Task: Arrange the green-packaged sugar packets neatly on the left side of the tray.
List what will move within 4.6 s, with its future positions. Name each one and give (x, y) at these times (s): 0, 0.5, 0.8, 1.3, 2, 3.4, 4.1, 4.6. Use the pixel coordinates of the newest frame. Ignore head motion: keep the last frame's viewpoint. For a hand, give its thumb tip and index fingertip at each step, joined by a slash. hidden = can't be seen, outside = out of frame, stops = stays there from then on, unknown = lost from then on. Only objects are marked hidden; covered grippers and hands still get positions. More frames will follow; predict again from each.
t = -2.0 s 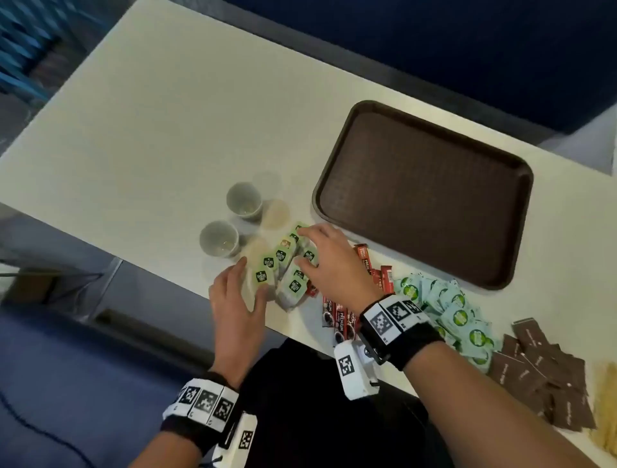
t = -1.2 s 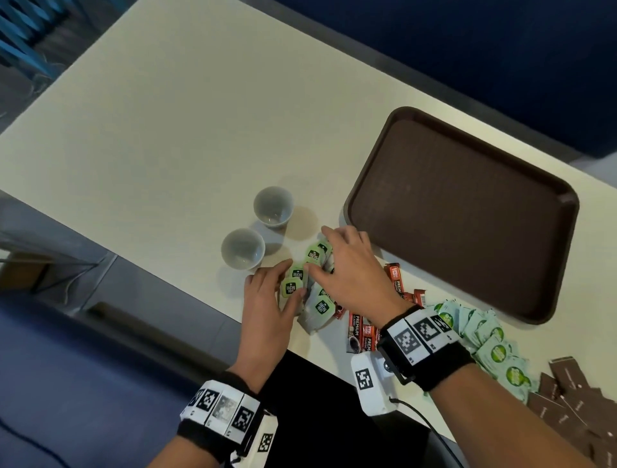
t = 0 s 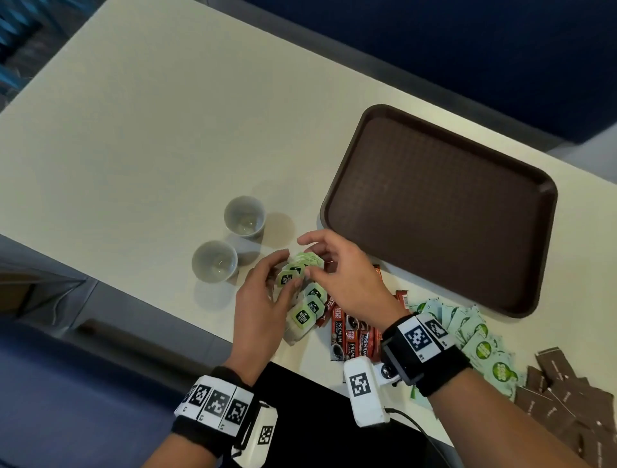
bunch of green packets: (298, 267) (332, 227) (349, 196) (372, 174) (373, 154) (355, 133) (360, 133) (361, 128)
green packet: hidden hidden hidden hidden (415, 123) (387, 101) (401, 63) (401, 63)
left hand: (297, 278)/(288, 252) (333, 235)/(329, 215) (352, 200)/(351, 192) (377, 173)/(377, 162) (378, 151)/(377, 140) (360, 130)/(356, 124) (365, 131)/(364, 121) (369, 124)/(364, 110)
right hand: (309, 268)/(299, 241) (339, 228)/(335, 200) (358, 199)/(357, 173) (407, 166)/(404, 146) (422, 126)/(415, 128) (394, 96)/(391, 96) (389, 101)/(379, 104) (392, 101)/(388, 100)

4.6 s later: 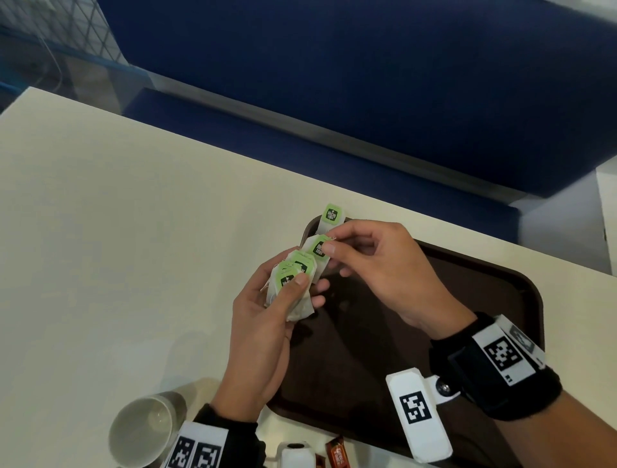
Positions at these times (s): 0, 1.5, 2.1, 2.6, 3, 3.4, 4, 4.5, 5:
bunch of green packets: (292, 284) (270, 297) (283, 299) (282, 300) (272, 300) (261, 300) (267, 299) (281, 292) (293, 291)
green packet: (317, 253) (326, 230) (328, 223) stops
green packet: hidden hidden hidden (300, 272) (308, 260) (314, 255) (322, 241) (320, 239) (326, 232)
left hand: (302, 276)/(296, 251) (280, 292)/(273, 266) (297, 292)/(289, 271) (297, 298)/(293, 270) (285, 296)/(280, 270) (273, 298)/(270, 272) (281, 297)/(276, 272) (292, 289)/(286, 266) (306, 283)/(301, 266)
right hand: (327, 246)/(323, 240) (334, 216)/(333, 209) (298, 270)/(297, 270) (311, 274)/(314, 273) (325, 248)/(322, 249) (322, 243)/(323, 242) (332, 227)/(333, 227) (329, 235)/(331, 231) (338, 257)/(335, 250)

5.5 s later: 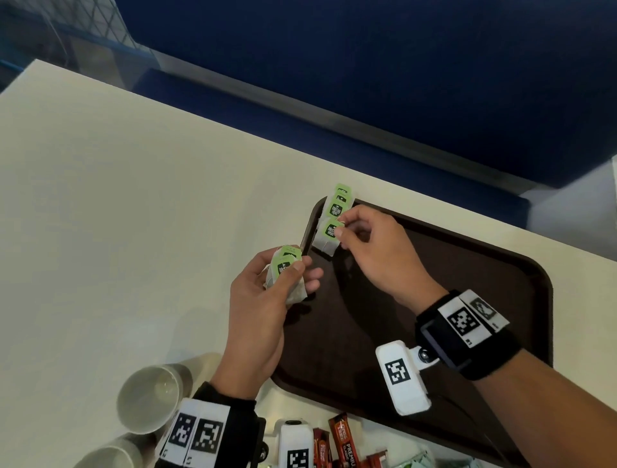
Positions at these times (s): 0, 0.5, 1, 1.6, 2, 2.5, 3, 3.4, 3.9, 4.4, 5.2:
bunch of green packets: (286, 271) (285, 273) (312, 273) (310, 271) (298, 266) (279, 266) (283, 267) (290, 266) (318, 253) (319, 261) (325, 245)
green packet: (329, 236) (330, 228) (333, 222) stops
green packet: hidden hidden hidden (320, 285) (329, 268) (333, 252) (327, 235) (327, 234) (331, 229) stops
left hand: (300, 261)/(295, 249) (300, 264)/(292, 252) (331, 281)/(315, 250) (300, 281)/(309, 252) (288, 279)/(298, 252) (268, 283)/(276, 252) (270, 281)/(280, 252) (278, 280)/(288, 251) (298, 269)/(302, 261) (275, 292)/(280, 281) (278, 325)/(280, 313)
right hand: (336, 227)/(336, 224) (343, 219)/(345, 201) (325, 263)/(323, 239) (319, 286)/(311, 259) (334, 270)/(338, 261) (328, 248)/(329, 242) (324, 227)/(325, 221) (330, 221)/(332, 200) (327, 249)/(327, 241) (323, 257)/(326, 251) (338, 260)/(345, 244)

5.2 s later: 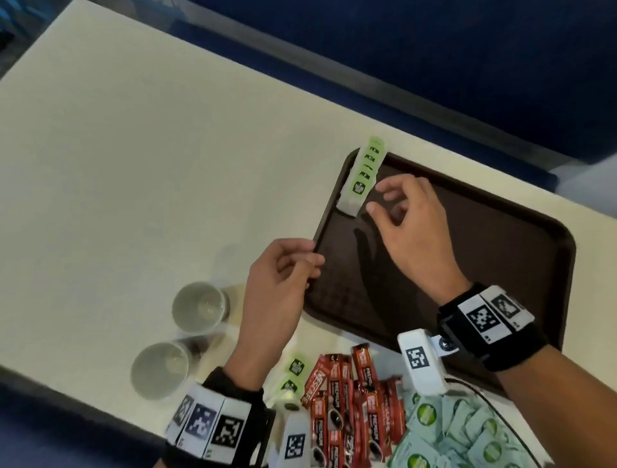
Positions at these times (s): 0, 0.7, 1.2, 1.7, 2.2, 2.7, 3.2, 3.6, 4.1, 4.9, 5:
bunch of green packets: (292, 376) (292, 376) (287, 379) (285, 382) (287, 375) (316, 311) (311, 290) (321, 247) (320, 222) (300, 224) (301, 224)
green packet: hidden hidden hidden hidden hidden hidden hidden (339, 252) (351, 225) (350, 208) (349, 208)
red Nescafe coffee stick: (315, 380) (315, 380) (315, 380) (315, 380) (315, 380) (331, 330) (317, 343) stops
left hand: (312, 257)/(315, 247) (284, 410)/(282, 377) (281, 430)/(266, 387) (290, 420)/(274, 378) (289, 409)/(283, 384) (326, 340)/(323, 318) (321, 305)/(326, 290) (328, 251)/(332, 237) (336, 224)/(337, 208) (310, 216)/(306, 202) (312, 217)/(307, 203)
right hand: (371, 205)/(378, 189) (304, 379)/(298, 351) (312, 377)/(303, 360) (303, 396)/(288, 387) (291, 392)/(281, 387) (330, 316)/(321, 303) (335, 292)/(339, 276) (353, 248)/(353, 237) (368, 213)/(369, 211) (359, 197)/(361, 190) (359, 198)/(362, 190)

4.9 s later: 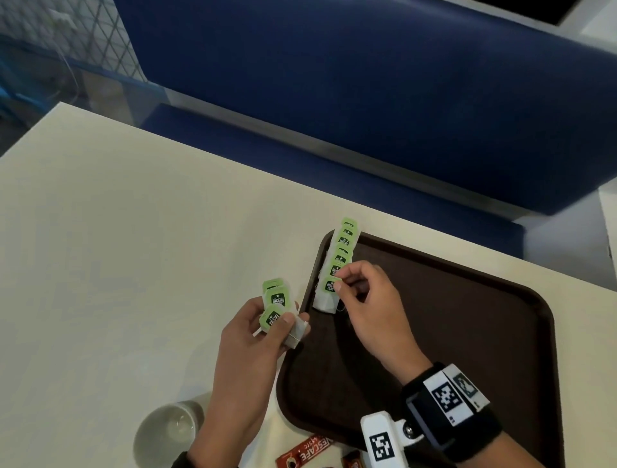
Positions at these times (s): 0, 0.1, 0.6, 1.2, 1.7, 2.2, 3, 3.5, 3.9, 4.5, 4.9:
bunch of green packets: (280, 311) (281, 311) (300, 308) (312, 301) (284, 310) (280, 317) (279, 321) (280, 327) (280, 329) (303, 329) (274, 327)
green packet: hidden hidden hidden (327, 331) (346, 312) (324, 307) stops
left hand: (288, 311)/(284, 296) (290, 312)/(284, 297) (314, 313)/(306, 297) (310, 309)/(327, 309) (284, 308)/(290, 299) (279, 314)/(288, 307) (278, 318)/(284, 310) (278, 323)/(285, 317) (279, 333)/(284, 320) (318, 342)/(315, 324) (276, 331)/(284, 325)
right hand: (337, 283)/(338, 276) (337, 283)/(339, 276) (324, 303)/(327, 293) (330, 318)/(330, 310) (351, 303)/(356, 288) (334, 301)/(335, 284) (335, 315)/(348, 286) (347, 295)/(366, 254) (348, 299)/(367, 259) (340, 335)/(339, 324) (337, 329)/(342, 326)

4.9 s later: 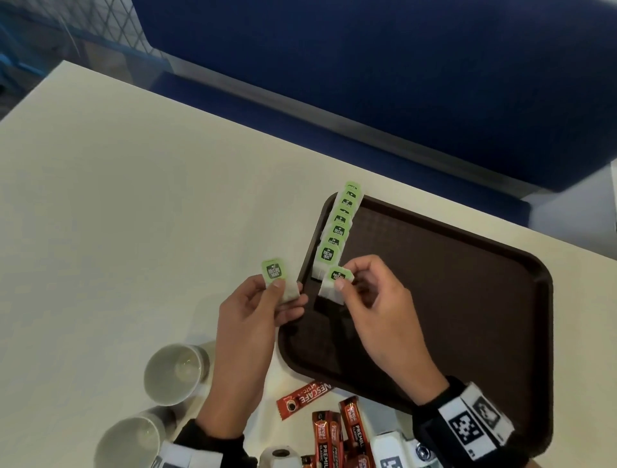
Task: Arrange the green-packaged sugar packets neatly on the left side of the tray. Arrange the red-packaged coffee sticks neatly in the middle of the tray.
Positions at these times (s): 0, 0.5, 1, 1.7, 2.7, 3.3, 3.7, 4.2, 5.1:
bunch of green packets: (277, 279) (276, 282) (278, 283) (324, 295) (316, 284) stops
green packet: (335, 284) (321, 276) (321, 273) (323, 267) stops
red Nescafe coffee stick: (304, 398) (304, 398) (304, 398) (304, 398) (304, 398) (304, 398) (304, 398) (318, 396) (304, 419)
bunch of red coffee sticks: (342, 437) (342, 437) (342, 437) (342, 437) (342, 437) (342, 437) (342, 437) (336, 434) (328, 398)
left hand: (278, 281)/(286, 277) (274, 284)/(286, 280) (277, 284)/(284, 279) (279, 297)/(278, 285) (274, 324)/(279, 321) (282, 338)/(284, 330) (282, 385)/(287, 374) (311, 406)/(306, 388) (300, 438)/(299, 430)
right hand: (337, 280)/(342, 277) (323, 275)/(329, 266) (325, 273)/(339, 253) (331, 293)/(329, 291) (323, 282)/(320, 271) (377, 294)/(387, 266) (412, 382)/(415, 361) outside/(396, 460) outside/(365, 444)

